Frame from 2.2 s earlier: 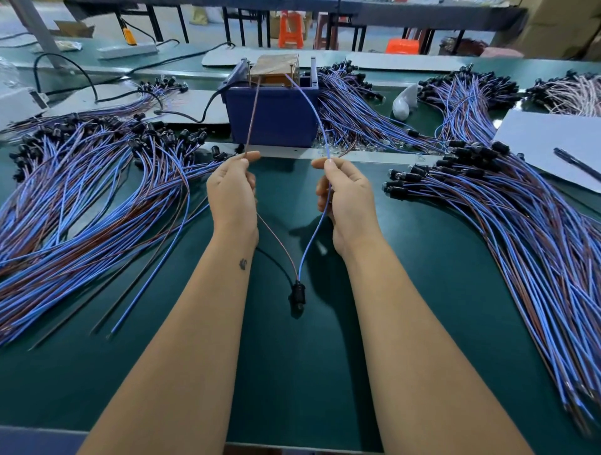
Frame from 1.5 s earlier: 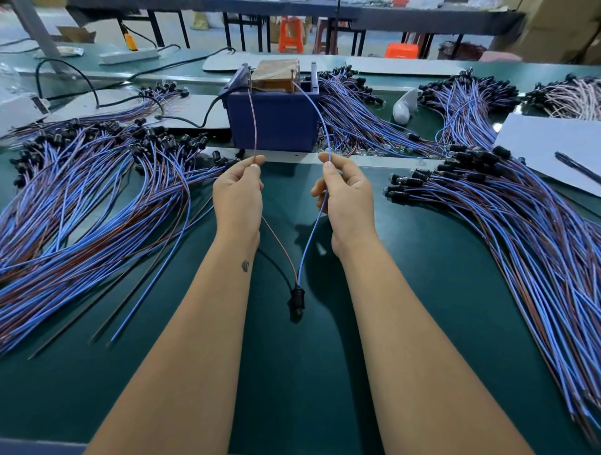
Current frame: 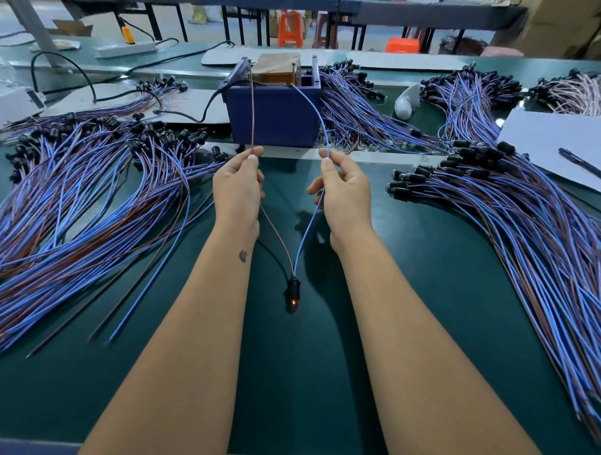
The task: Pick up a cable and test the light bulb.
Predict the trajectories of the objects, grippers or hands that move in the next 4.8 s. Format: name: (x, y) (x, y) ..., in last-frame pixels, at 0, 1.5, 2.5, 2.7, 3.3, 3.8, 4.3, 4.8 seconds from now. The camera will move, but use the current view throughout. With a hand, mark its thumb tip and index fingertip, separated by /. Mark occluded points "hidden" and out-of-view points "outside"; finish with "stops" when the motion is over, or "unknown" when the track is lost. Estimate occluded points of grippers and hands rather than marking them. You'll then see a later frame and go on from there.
blue and brown cable with bulb: (312, 221) (299, 228) (369, 230) (485, 250) hidden hidden hidden hidden
blue and brown cable with bulb: hidden hidden hidden hidden hidden hidden (230, 163) (226, 180)
left hand: (250, 160)/(265, 151) (278, 158)/(286, 165) (361, 233)/(369, 220) (350, 232)/(371, 215) (259, 191)/(253, 168) (221, 193)/(209, 178) (213, 163)/(216, 158) (280, 144)/(307, 158)
right hand: (328, 159)/(320, 149) (285, 176)/(284, 202) (417, 186)/(398, 167) (476, 185)/(439, 179) (291, 202)/(287, 196) (290, 199)/(284, 197) (295, 198)/(283, 201) (328, 154)/(291, 167)

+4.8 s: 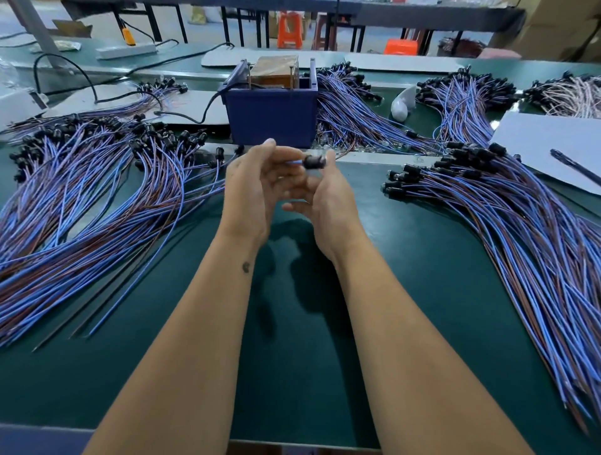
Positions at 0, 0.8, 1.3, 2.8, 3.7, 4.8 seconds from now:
blue and brown cable with bulb: (225, 180) (314, 213) (311, 217) (313, 217) (312, 217) (304, 230)
left hand: (277, 145)/(303, 159) (294, 168)/(307, 172) (266, 169)/(282, 173) (246, 155)/(261, 154) (237, 158)/(251, 156) (293, 170)/(306, 173)
right hand: (324, 155)/(289, 168) (304, 176)/(299, 177) (315, 176)/(309, 178) (333, 177)/(328, 177) (333, 178)/(329, 178) (292, 183)/(286, 182)

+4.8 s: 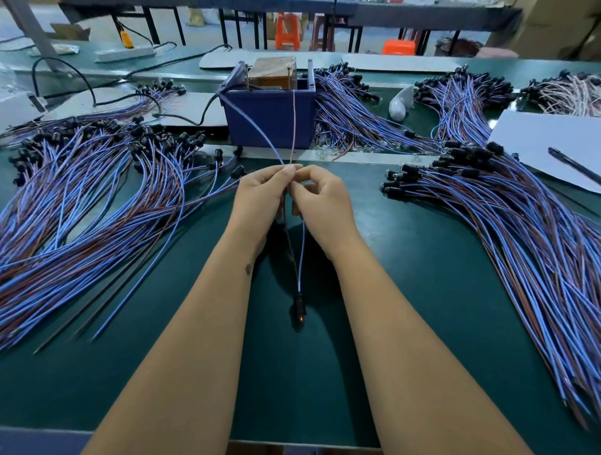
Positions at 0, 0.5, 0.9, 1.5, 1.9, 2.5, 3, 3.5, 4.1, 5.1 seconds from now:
blue and brown cable with bulb: (303, 230) (283, 181) (322, 200) (475, 244) (494, 247) (494, 247) (494, 247) (494, 247) hidden hidden
blue and brown cable with bulb: hidden hidden hidden hidden hidden (183, 211) (188, 210) (197, 198) (269, 188) (310, 172)
left hand: (291, 170)/(304, 173) (235, 151)/(252, 158) (313, 184)/(321, 203) (354, 234)/(379, 224) (344, 228)/(364, 220) (240, 198)/(234, 177) (255, 196)/(256, 177) (256, 161)/(259, 155) (350, 203)/(347, 251) (260, 168)/(269, 164)
right hand: (291, 183)/(285, 182) (290, 197)/(291, 206) (362, 162)/(352, 157) (461, 182)/(430, 174) (398, 182)/(392, 168) (309, 198)/(298, 197) (305, 199)/(296, 201) (314, 186)/(299, 188) (316, 173)/(304, 176) (328, 173)/(324, 158)

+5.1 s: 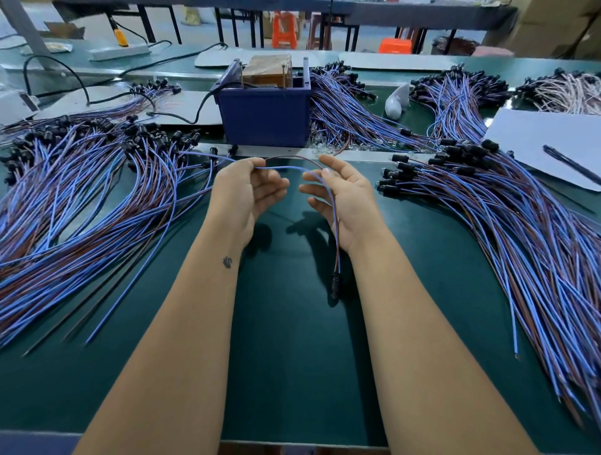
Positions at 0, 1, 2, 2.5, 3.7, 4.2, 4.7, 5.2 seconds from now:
blue and brown cable with bulb: (305, 170) (277, 226) (274, 231) (269, 226) (267, 225) (267, 226) (269, 225) (280, 220)
left hand: (254, 166)/(264, 162) (258, 167)/(275, 154) (246, 169)/(257, 162) (241, 165)/(249, 156) (243, 165)/(249, 153) (246, 164)/(252, 153) (254, 164)/(262, 163) (271, 161)/(275, 169)
right hand: (323, 171)/(319, 156) (335, 161)/(318, 163) (318, 168)/(306, 159) (322, 159)/(315, 151) (321, 159)/(313, 150) (323, 159)/(317, 149) (318, 161)/(310, 153) (276, 181)/(273, 195)

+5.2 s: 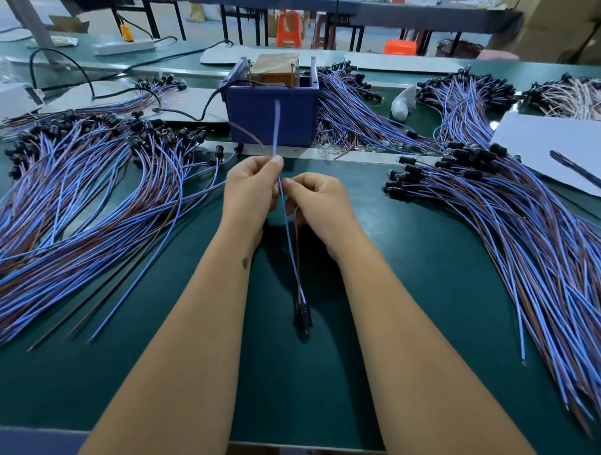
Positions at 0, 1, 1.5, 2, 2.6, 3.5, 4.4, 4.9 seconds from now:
blue and brown cable with bulb: (286, 220) (348, 220) (487, 281) hidden hidden hidden hidden hidden
blue and brown cable with bulb: hidden hidden hidden hidden (180, 201) (196, 187) (340, 206) (341, 207)
left hand: (278, 160)/(282, 169) (358, 227)/(357, 224) (357, 238)/(381, 233) (318, 175)/(327, 167) (257, 190)/(256, 158) (244, 156)/(259, 147) (289, 167)/(310, 188) (317, 195)/(316, 209)
right hand: (283, 181)/(280, 195) (390, 168)/(381, 149) (465, 172)/(434, 171) (338, 170)/(326, 169) (294, 190)/(283, 180) (303, 179)/(288, 179) (327, 169)/(316, 169) (345, 160)/(340, 161)

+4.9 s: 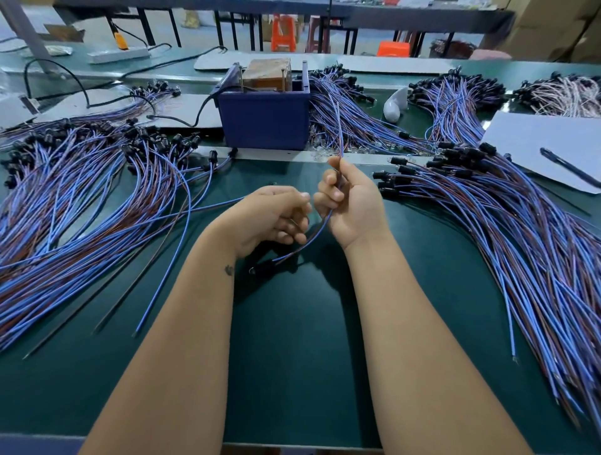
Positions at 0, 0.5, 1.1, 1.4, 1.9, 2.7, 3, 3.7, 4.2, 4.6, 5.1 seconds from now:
blue and brown cable with bulb: (332, 208) (329, 216) (305, 212) (304, 213) (316, 233) (311, 219) (311, 218) (310, 218) (309, 217) (309, 218) (305, 227)
left hand: (309, 197)/(309, 211) (328, 204)/(319, 229) (288, 179)/(302, 172) (279, 177)/(290, 176) (243, 173)/(260, 165) (232, 171)/(246, 159) (233, 173)/(245, 163) (226, 175)/(237, 164) (225, 176)/(236, 164) (225, 177)/(236, 165) (268, 168)/(278, 161)
right hand: (336, 162)/(331, 163) (330, 162)/(323, 162) (293, 176)/(281, 185) (290, 178)/(277, 185) (317, 168)/(305, 172) (324, 172)/(314, 160) (324, 174)/(314, 162) (324, 174)/(314, 163) (322, 174)/(312, 161) (323, 173)/(313, 161) (301, 170)/(290, 169)

